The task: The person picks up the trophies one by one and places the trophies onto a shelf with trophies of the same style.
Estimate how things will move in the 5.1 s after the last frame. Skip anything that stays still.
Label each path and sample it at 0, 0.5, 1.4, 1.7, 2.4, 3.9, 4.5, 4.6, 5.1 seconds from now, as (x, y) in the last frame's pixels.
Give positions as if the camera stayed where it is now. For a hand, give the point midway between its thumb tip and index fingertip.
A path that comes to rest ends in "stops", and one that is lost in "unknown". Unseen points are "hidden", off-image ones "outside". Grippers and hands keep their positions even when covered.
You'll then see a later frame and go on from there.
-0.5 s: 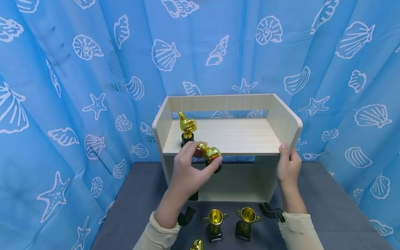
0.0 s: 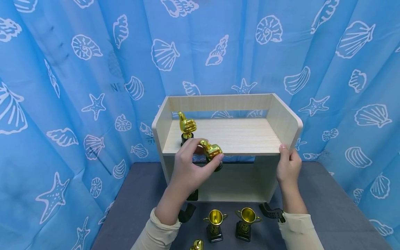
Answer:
gold thumbs-up trophy with black base: (214, 154) (214, 152) (217, 149) (218, 148) (219, 143) (220, 136) (220, 134) stops
left hand: (220, 152) (221, 149) (224, 145) (226, 145) (228, 140) (228, 131) (227, 130) stops

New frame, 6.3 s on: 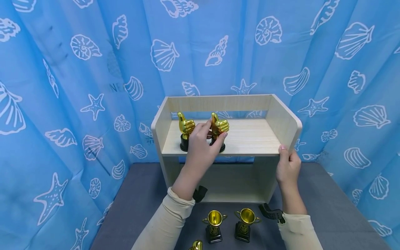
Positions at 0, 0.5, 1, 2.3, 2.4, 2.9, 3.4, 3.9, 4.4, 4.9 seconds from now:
left hand: (224, 126) (226, 126) (227, 126) (224, 135) (223, 135) (222, 140) (219, 146) (215, 153) (213, 163) (212, 175)

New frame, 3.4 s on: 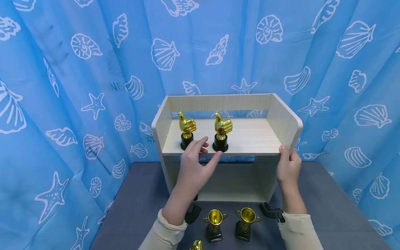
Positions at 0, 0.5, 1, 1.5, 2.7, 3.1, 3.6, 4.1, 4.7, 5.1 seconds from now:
left hand: (219, 146) (216, 153) (214, 162) (212, 175) (206, 191) (204, 193) (200, 195) (194, 197) (194, 200) (194, 201)

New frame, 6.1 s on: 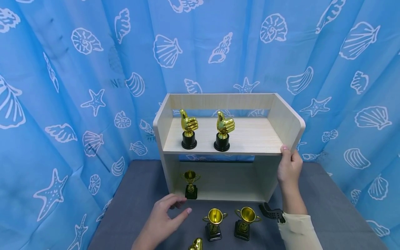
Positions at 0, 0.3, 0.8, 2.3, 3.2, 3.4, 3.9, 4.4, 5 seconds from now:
left hand: (194, 205) (194, 207) (195, 213) (200, 231) (202, 240) (202, 242) (205, 243) stops

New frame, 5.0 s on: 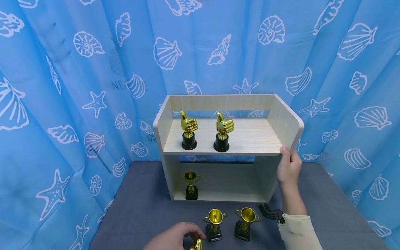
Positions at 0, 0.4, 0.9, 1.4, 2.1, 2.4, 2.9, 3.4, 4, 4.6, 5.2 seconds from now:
gold thumbs-up trophy with black base: (197, 246) (197, 245) (197, 245) (197, 243) (198, 241) (198, 240) (198, 238) (198, 236) (198, 234) stops
left hand: (207, 245) (207, 245) (208, 245) (208, 244) (208, 238) (207, 237) (208, 234) (208, 233) (208, 230) stops

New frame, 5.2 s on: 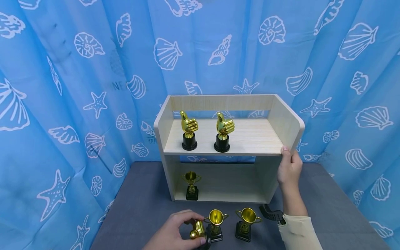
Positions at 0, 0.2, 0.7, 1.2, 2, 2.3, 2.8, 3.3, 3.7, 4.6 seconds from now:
left hand: (209, 228) (209, 228) (210, 227) (211, 227) (211, 225) (212, 225) (214, 224) stops

